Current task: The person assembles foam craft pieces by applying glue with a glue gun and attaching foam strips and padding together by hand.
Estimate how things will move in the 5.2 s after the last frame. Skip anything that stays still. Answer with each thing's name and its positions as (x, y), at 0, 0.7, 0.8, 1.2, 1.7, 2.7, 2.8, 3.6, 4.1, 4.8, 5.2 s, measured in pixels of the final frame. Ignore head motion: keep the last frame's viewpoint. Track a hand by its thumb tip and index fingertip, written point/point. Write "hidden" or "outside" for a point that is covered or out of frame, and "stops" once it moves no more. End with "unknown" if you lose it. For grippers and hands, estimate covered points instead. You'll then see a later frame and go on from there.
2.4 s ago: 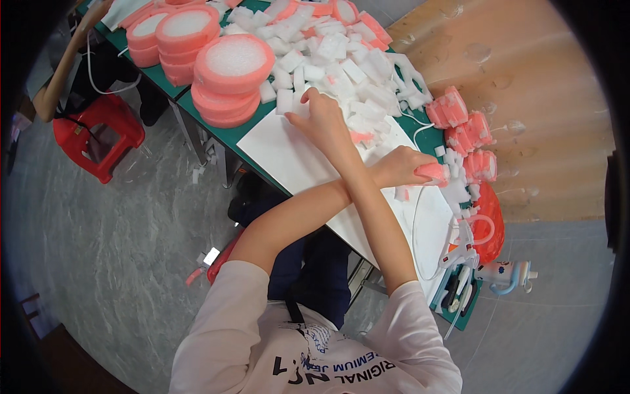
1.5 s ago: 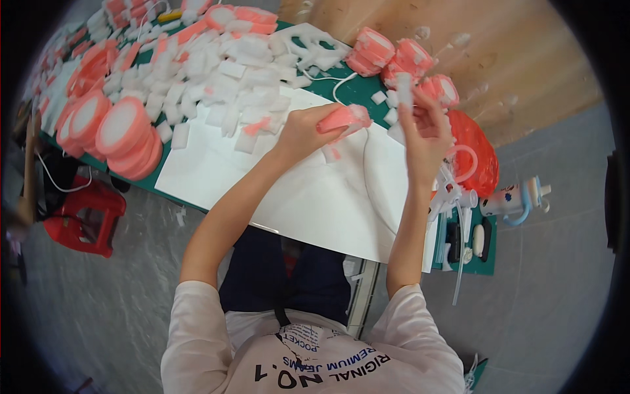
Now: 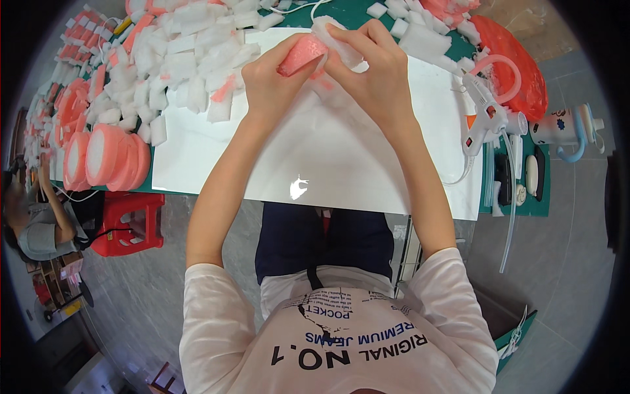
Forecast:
white foam strip: (337, 40) (333, 48) (335, 45) (328, 46) (318, 42) (310, 42) stops
left hand: (319, 58)/(305, 37) (313, 63)/(300, 40) (313, 63)/(300, 37) (307, 62)/(299, 16) (304, 62)/(303, 23) (301, 57)/(298, 23) (302, 57)/(298, 24) (309, 67)/(299, 26) (313, 68)/(298, 28) (311, 66)/(296, 27) (307, 67)/(300, 26)
right hand: (331, 60)/(331, 32) (325, 66)/(327, 31) (326, 67)/(329, 29) (319, 69)/(320, 30) (320, 65)/(323, 31) (325, 46)/(314, 35) (325, 46)/(314, 35) (326, 50)/(316, 35) (320, 52)/(312, 37) (319, 53)/(312, 37) (325, 50)/(312, 39)

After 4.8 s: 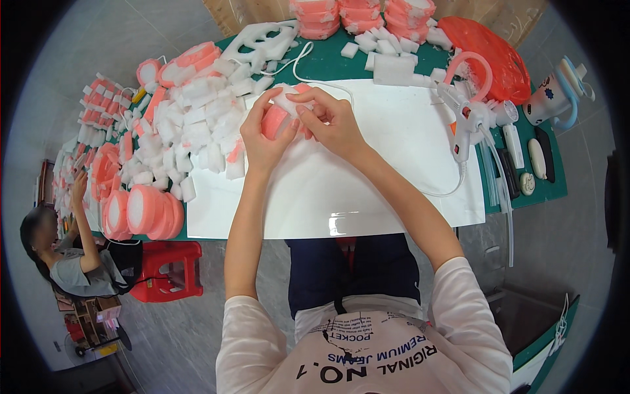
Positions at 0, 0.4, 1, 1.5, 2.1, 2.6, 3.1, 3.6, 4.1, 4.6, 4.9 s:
white foam strip: (289, 102) (292, 102) (295, 103) (297, 100) (294, 97) (295, 97) (297, 98) (302, 99) (302, 99) (289, 95) (288, 93)
left hand: (297, 122)/(278, 92) (294, 124)/(280, 90) (294, 121)/(282, 92) (291, 117)/(292, 94) (286, 116)/(293, 97) (289, 113)/(295, 96) (291, 114)/(298, 98) (294, 114)/(303, 100) (293, 115)/(301, 99) (284, 111)/(287, 92) (283, 112)/(284, 91)
right hand: (300, 111)/(291, 98) (303, 107)/(291, 99) (294, 117)/(292, 97) (298, 115)/(291, 94) (300, 112)/(303, 91) (307, 113)/(306, 90) (316, 111)/(308, 91) (325, 112)/(308, 93) (322, 114)/(305, 93) (303, 116)/(307, 96) (309, 114)/(306, 106)

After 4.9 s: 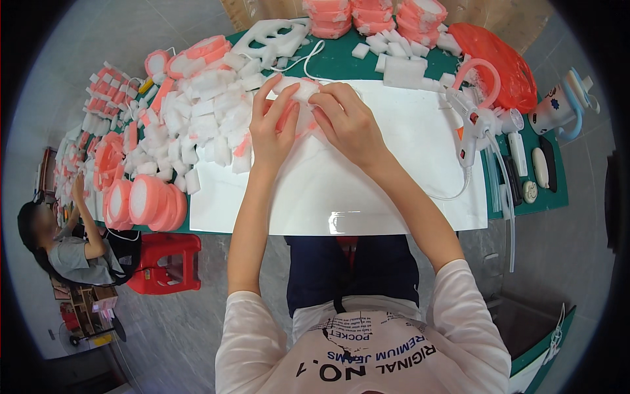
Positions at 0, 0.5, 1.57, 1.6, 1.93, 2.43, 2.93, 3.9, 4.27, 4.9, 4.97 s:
right hand: (320, 112)/(318, 103) (318, 112)/(314, 105) (323, 107)/(325, 103) (323, 107)/(325, 103) (331, 103)/(325, 101) (334, 103)/(326, 100) (336, 92)/(338, 87) (339, 77)/(336, 77) (349, 75)/(344, 72) (326, 93)/(324, 89) (327, 92)/(325, 89)

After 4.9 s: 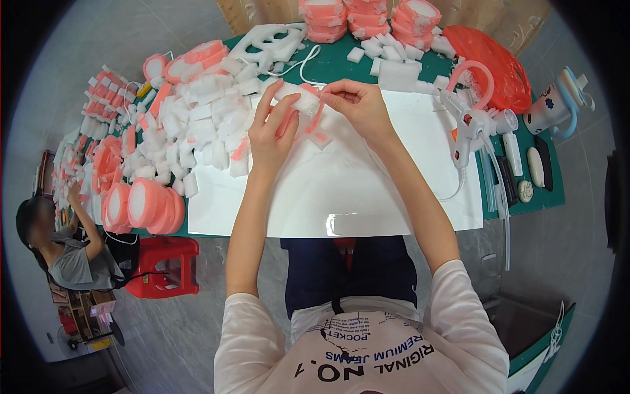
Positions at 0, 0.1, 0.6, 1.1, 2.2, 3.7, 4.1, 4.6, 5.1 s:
right hand: (321, 97)/(319, 93) (322, 96)/(320, 94) (347, 84)/(341, 84) (423, 61)/(423, 54) (367, 92)/(365, 65) (405, 135)/(392, 127) (407, 132)/(394, 124) (412, 140)/(401, 134) (416, 131)/(406, 127)

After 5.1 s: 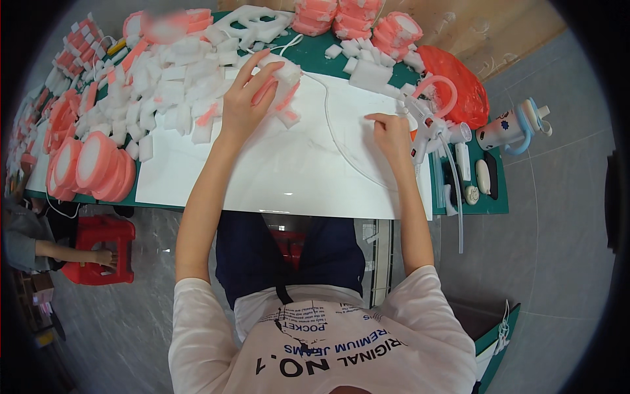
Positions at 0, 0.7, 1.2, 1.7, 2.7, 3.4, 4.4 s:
white foam strip: (283, 70) (287, 69) (286, 68) (287, 67) (285, 66) (272, 67) (269, 65)
left hand: (273, 83)/(281, 66) (280, 87)/(287, 71) (278, 85)/(284, 70) (278, 86)/(283, 70) (279, 87)/(282, 68) (264, 84)/(269, 62) (261, 82)/(264, 59)
right hand: (377, 127)/(366, 122) (376, 118)/(370, 117) (377, 116)/(377, 116) (377, 117)/(377, 118) (376, 120)/(377, 118) (353, 124)/(344, 118) (362, 125)/(353, 123)

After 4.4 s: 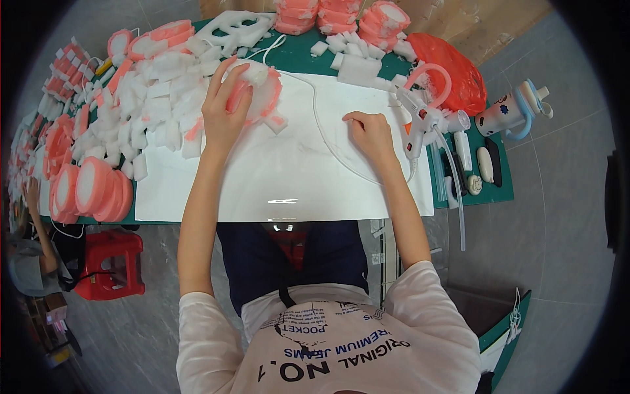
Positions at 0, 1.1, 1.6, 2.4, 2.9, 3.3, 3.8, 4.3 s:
right hand: (356, 122)/(346, 121) (363, 123)/(353, 121) (366, 125)/(357, 123) (362, 128)/(352, 128) (362, 133)/(353, 134) (366, 131)/(358, 131) (367, 130)/(360, 131) (365, 130)/(356, 128)

